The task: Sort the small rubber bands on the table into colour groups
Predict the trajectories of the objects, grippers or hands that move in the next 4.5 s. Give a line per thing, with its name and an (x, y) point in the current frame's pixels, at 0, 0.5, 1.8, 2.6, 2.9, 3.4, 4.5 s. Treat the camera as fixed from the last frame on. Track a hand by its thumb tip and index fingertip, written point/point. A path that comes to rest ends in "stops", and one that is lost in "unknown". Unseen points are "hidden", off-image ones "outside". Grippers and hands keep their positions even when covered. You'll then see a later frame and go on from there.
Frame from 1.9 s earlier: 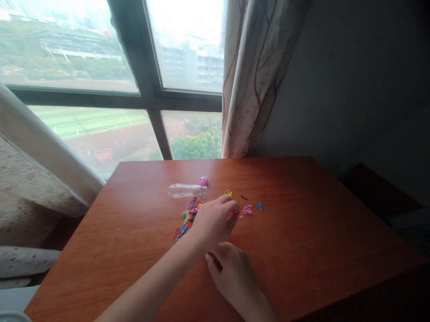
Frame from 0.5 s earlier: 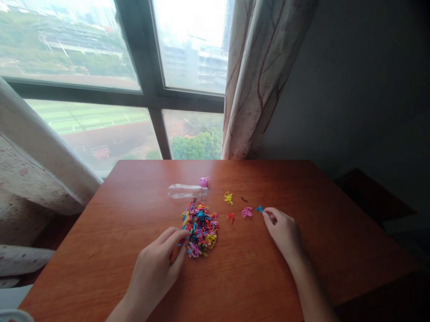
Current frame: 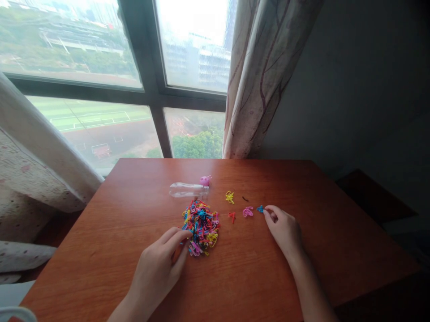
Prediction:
pink rubber band: hidden hidden hidden (199, 248) (200, 246) (249, 210) hidden
left hand: (187, 243)/(192, 239) (187, 245)/(193, 243) (190, 249)/(193, 249) (191, 250)/(197, 252) (195, 247)/(199, 250) (242, 214)/(244, 217) (196, 235)/(200, 235)
right hand: (266, 210)/(265, 210) (255, 214)/(253, 213) (215, 252)/(210, 256) (215, 252)/(210, 255) (215, 252)/(210, 255) (216, 252)/(211, 257) (222, 244)/(217, 247)

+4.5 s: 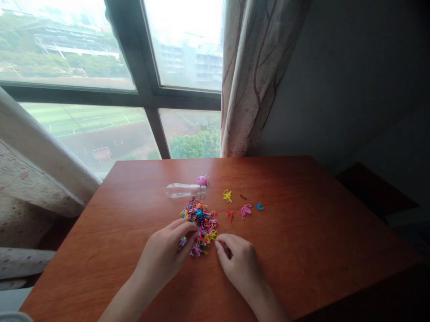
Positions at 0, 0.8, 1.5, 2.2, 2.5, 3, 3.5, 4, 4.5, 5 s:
black rubber band: hidden hidden (202, 250) (244, 200) (245, 197) stops
blue rubber band: hidden hidden hidden hidden hidden hidden hidden hidden (190, 243) (207, 247)
left hand: (193, 235)/(197, 235) (192, 251)/(199, 253) (189, 249)/(195, 248) (188, 248)/(194, 251) (188, 248)/(194, 251) (186, 248)/(192, 249) (187, 251)/(194, 250) (187, 247)/(191, 249) (188, 244)/(192, 243) (198, 249)/(202, 249)
right hand: (220, 243)/(215, 247) (220, 245)/(215, 246) (211, 248)/(206, 252) (248, 203)/(245, 203) (249, 197)/(247, 199) (247, 202)/(245, 203) (222, 240)/(219, 245) (222, 242)/(219, 248) (220, 244)/(217, 250) (215, 249)/(211, 251)

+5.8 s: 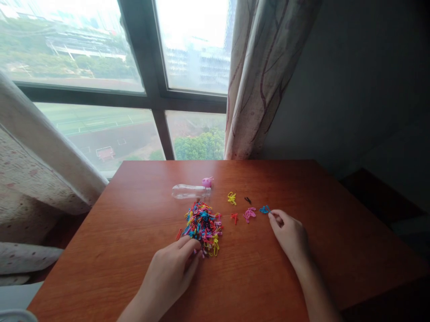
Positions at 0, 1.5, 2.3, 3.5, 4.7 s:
yellow rubber band: hidden hidden hidden (211, 248) (232, 194)
left hand: (196, 252)/(199, 257) (190, 252)/(197, 251) (193, 256)/(199, 258) (205, 251)/(208, 256) (229, 195)/(228, 198)
right hand: (271, 215)/(269, 216) (262, 215)/(258, 211) (233, 242)/(226, 241) stops

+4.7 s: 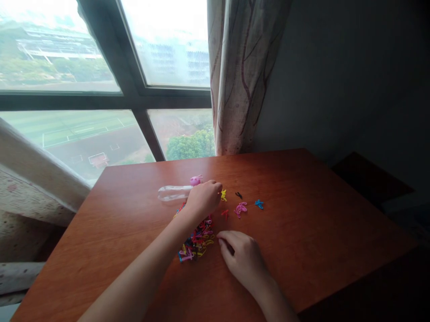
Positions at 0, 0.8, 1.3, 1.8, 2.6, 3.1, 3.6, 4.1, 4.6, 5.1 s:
pink rubber band: hidden hidden (188, 258) (188, 258) (198, 262) (235, 216) (239, 213) (241, 210) hidden hidden
left hand: (219, 193)/(218, 196) (188, 240)/(194, 241) (178, 264)/(186, 261) (180, 263)/(188, 264) (188, 266)/(198, 265) (183, 267)/(194, 264) (182, 267)/(194, 264) (182, 267)/(195, 264) (187, 265)/(197, 261) (192, 258)/(203, 257)
right hand: (224, 240)/(216, 240) (221, 244)/(215, 244) (219, 249)/(216, 254) (209, 258)/(204, 260) (204, 262)/(202, 268) (240, 218)/(238, 219) (240, 223)/(233, 221) (246, 221)/(238, 217) (239, 225)/(230, 222) (226, 243)/(216, 242)

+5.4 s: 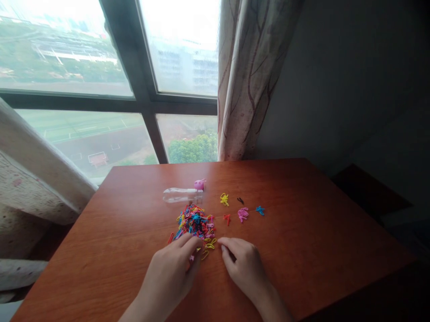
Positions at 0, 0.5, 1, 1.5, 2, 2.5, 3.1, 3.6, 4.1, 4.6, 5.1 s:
yellow rubber band: (203, 241) (214, 214) (220, 203) (225, 197) hidden hidden hidden hidden hidden hidden hidden
pink rubber band: hidden hidden hidden hidden hidden (193, 257) (193, 257) (193, 256) (193, 258) (222, 234) (245, 215)
left hand: (197, 249)/(201, 254) (210, 215)/(215, 217) (215, 204)/(218, 206) (222, 197)/(221, 198) (205, 226)/(208, 228) (187, 265)/(193, 266) (188, 266)/(196, 266) (183, 265)/(192, 262) stops
right hand: (226, 247)/(216, 246) (226, 247)/(216, 246) (226, 247)/(216, 247) (227, 248)/(216, 247) (225, 248)/(215, 247) (221, 251)/(216, 250) (203, 263)/(198, 265) (205, 260)/(199, 268) (204, 260)/(200, 268) (228, 236)/(225, 240) (248, 217)/(247, 219)

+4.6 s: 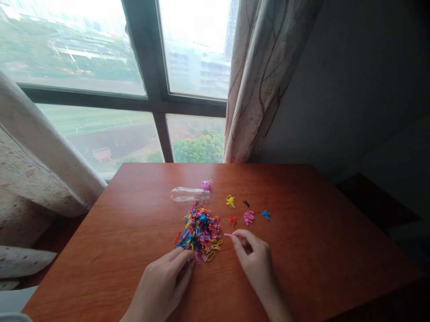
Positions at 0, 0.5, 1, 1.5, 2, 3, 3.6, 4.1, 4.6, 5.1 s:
pink rubber band: (228, 235) (252, 218) hidden hidden hidden hidden hidden hidden hidden hidden
yellow rubber band: (210, 256) (210, 256) (210, 256) (214, 255) (225, 212) hidden hidden hidden hidden hidden
black rubber band: hidden hidden hidden hidden hidden hidden (193, 261) (202, 256) (213, 256) (222, 254)
left hand: (189, 263)/(197, 261) (189, 264)/(198, 263) (198, 267)/(204, 271) (203, 263)/(211, 264) (220, 215)/(219, 218) (201, 233)/(204, 235) (184, 267)/(190, 269) (192, 262)/(197, 267) (193, 262)/(199, 264) (195, 263)/(201, 266)
right hand: (234, 237)/(231, 241) (254, 220)/(253, 222) (244, 232)/(240, 233) (228, 249)/(224, 252) (228, 250)/(223, 254) (222, 258)/(216, 264) (201, 267)/(197, 272) (210, 261)/(207, 267) (220, 259)/(216, 262) (230, 258)/(228, 264)

